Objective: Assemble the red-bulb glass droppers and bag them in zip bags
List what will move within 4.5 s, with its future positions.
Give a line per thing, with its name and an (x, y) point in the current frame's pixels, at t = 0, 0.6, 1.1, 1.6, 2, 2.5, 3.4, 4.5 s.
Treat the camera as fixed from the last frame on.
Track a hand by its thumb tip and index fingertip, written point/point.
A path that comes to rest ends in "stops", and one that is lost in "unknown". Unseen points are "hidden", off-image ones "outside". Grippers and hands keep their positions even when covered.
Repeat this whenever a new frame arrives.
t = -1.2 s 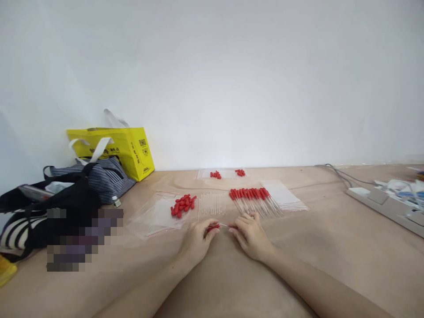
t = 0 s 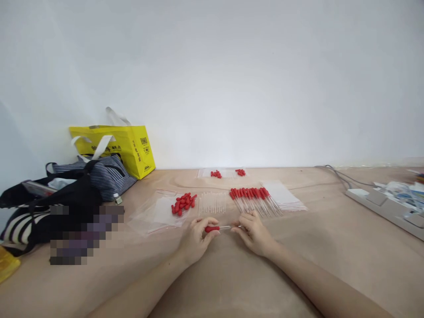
red rubber bulb: (212, 229) (212, 231) (211, 226) (230, 196) stops
glass dropper tube: (227, 227) (225, 229) (225, 225) (237, 207) hidden hidden (235, 208) (235, 208)
red rubber bulb: hidden hidden hidden hidden hidden (187, 209) (202, 209) (212, 225)
left hand: (218, 231)/(219, 226) (221, 232)/(224, 229) (218, 228)/(220, 226) (197, 214)/(192, 201) (186, 211)/(185, 209) (192, 210)/(189, 211) (198, 213)/(200, 212) (213, 226)/(215, 228)
right hand: (232, 228)/(231, 229) (231, 228)/(228, 235) (231, 224)/(228, 230) (238, 209)/(235, 207) (233, 204)/(233, 206) (226, 202)/(229, 205) (236, 225)/(238, 229) (234, 225)/(235, 231)

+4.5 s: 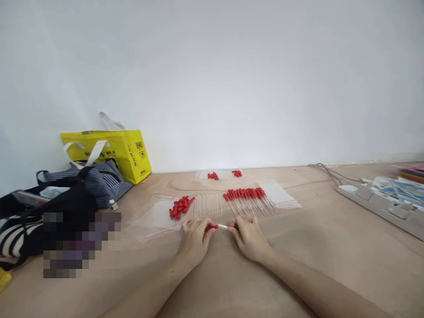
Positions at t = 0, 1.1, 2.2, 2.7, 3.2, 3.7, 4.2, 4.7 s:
red rubber bulb: (211, 227) (212, 235) (206, 235) (221, 197) (227, 198) stops
glass dropper tube: (227, 227) (224, 234) (223, 233) (231, 207) hidden hidden hidden (233, 209)
red rubber bulb: hidden hidden hidden hidden (178, 216) (177, 215) (202, 227) (207, 225)
glass dropper tube: hidden hidden hidden hidden hidden hidden (225, 207) (226, 224)
left hand: (212, 228)/(214, 230) (216, 234)/(217, 239) (213, 235)/(212, 241) (193, 215)/(189, 207) (183, 214)/(179, 215) (179, 217)/(177, 215) (198, 230)/(202, 230) (208, 226)/(210, 227)
right hand: (233, 226)/(234, 232) (231, 232)/(230, 239) (229, 231)/(229, 236) (234, 210)/(233, 216) (235, 204)/(236, 205) (222, 204)/(224, 206) (236, 212)/(232, 214) (236, 229)/(227, 228)

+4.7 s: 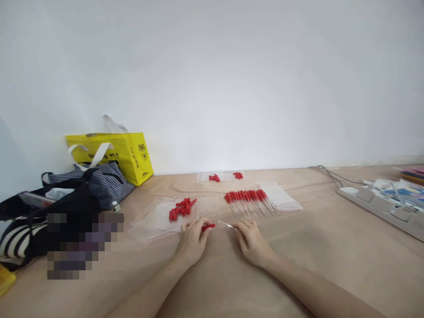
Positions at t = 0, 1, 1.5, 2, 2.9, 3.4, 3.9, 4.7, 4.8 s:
red rubber bulb: (209, 226) (212, 239) (214, 240) (212, 231) (223, 198) stops
glass dropper tube: (228, 225) (224, 237) (225, 238) (221, 233) hidden hidden hidden (230, 210) (230, 210)
red rubber bulb: hidden hidden hidden hidden hidden (186, 209) (207, 230) (213, 226) (214, 225)
left hand: (210, 227)/(212, 228) (217, 237)/(218, 241) (219, 240)/(220, 245) (215, 232)/(216, 235) (184, 213)/(183, 210) (186, 209)/(189, 207) (202, 234)/(205, 232) (213, 228)/(217, 224) (213, 228)/(219, 226)
right hand: (238, 231)/(229, 229) (239, 235)/(230, 240) (235, 238)/(229, 240) (230, 237)/(223, 236) (228, 206)/(227, 205) (221, 204)/(223, 207) (219, 204)/(221, 206) (248, 227)/(234, 218) (248, 230)/(231, 221)

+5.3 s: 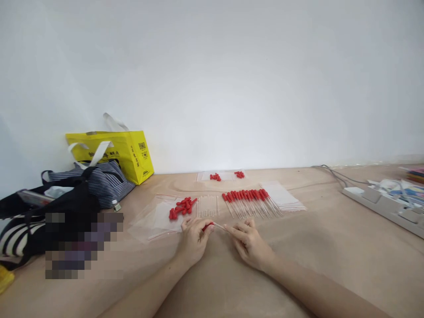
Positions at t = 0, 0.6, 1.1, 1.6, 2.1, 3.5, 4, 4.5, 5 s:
red rubber bulb: (209, 225) (214, 236) (212, 232) (212, 231) (221, 198) stops
glass dropper tube: (222, 227) (225, 235) (225, 232) (223, 232) hidden (227, 210) stops
red rubber bulb: hidden hidden hidden hidden hidden (207, 224) (215, 235) (216, 229) (216, 225)
glass dropper tube: hidden hidden hidden hidden hidden (233, 213) (236, 229) (234, 228) (228, 226)
left hand: (213, 225)/(215, 227) (218, 236)/(218, 241) (218, 234)/(218, 236) (217, 233)/(218, 233) (184, 214)/(182, 211) (202, 226)/(203, 226) (218, 236)/(220, 234) (217, 230)/(220, 229) (217, 228)/(221, 228)
right hand: (235, 237)/(222, 227) (241, 237)/(230, 236) (233, 231)/(227, 234) (230, 234)/(227, 236) (225, 206)/(225, 205) (238, 216)/(237, 218) (246, 230)/(241, 231) (241, 226)/(242, 229) (235, 228)/(234, 234)

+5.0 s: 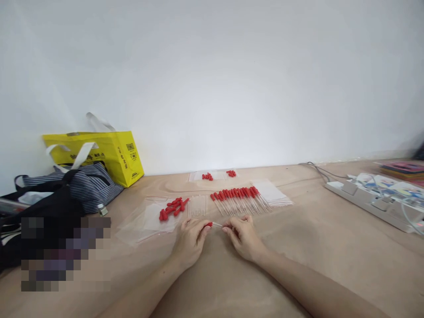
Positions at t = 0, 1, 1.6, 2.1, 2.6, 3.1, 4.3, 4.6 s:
red rubber bulb: (208, 225) (210, 239) (208, 235) (209, 239) (206, 215) (212, 199) stops
glass dropper tube: (220, 225) (221, 237) (219, 234) (220, 236) (217, 223) hidden (218, 210) (218, 210)
red rubber bulb: hidden hidden hidden hidden hidden (176, 214) (200, 235) (203, 230)
glass dropper tube: hidden hidden hidden hidden hidden hidden (225, 212) (230, 224)
left hand: (209, 228)/(213, 227) (215, 239)/(216, 244) (214, 237)/(215, 238) (214, 239)/(216, 243) (197, 220)/(198, 213) (178, 216)/(177, 213) (197, 237)/(203, 232) (204, 231)/(207, 232)
right hand: (226, 227)/(225, 233) (228, 236)/(225, 241) (225, 232)/(224, 238) (224, 233)/(223, 243) (223, 224)/(219, 225) (221, 205)/(222, 206) (230, 214)/(226, 218) (238, 228)/(229, 227)

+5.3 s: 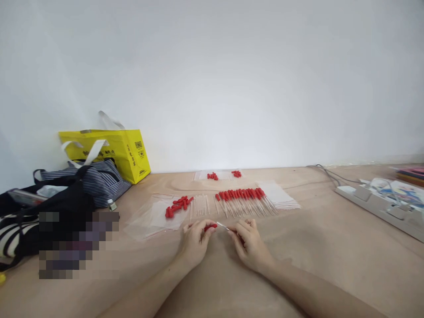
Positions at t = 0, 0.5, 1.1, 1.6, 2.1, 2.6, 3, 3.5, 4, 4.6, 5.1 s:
red rubber bulb: (211, 227) (211, 228) (215, 239) (215, 237) (214, 236) (219, 200) (217, 196) stops
glass dropper tube: (225, 227) (223, 232) (226, 237) (225, 236) (225, 236) (225, 210) hidden hidden hidden (222, 209) (222, 209)
red rubber bulb: hidden hidden hidden hidden hidden hidden hidden hidden (168, 216) (178, 214) (208, 232)
left hand: (213, 228)/(216, 229) (214, 228)/(217, 229) (218, 238)/(221, 242) (220, 238)/(221, 239) (218, 237)/(219, 240) (193, 218)/(190, 207) (183, 215)/(179, 211) (175, 214)/(172, 214) (174, 214)/(168, 209) (176, 217)/(178, 216) (207, 234)/(209, 236)
right hand: (232, 234)/(226, 236) (230, 236)/(226, 240) (235, 238)/(228, 239) (232, 235)/(227, 240) (231, 234)/(228, 242) (228, 214)/(225, 209) (221, 206)/(220, 204) (213, 204)/(216, 206) (214, 207)/(217, 209) (240, 231)/(242, 236) (243, 231)/(234, 228)

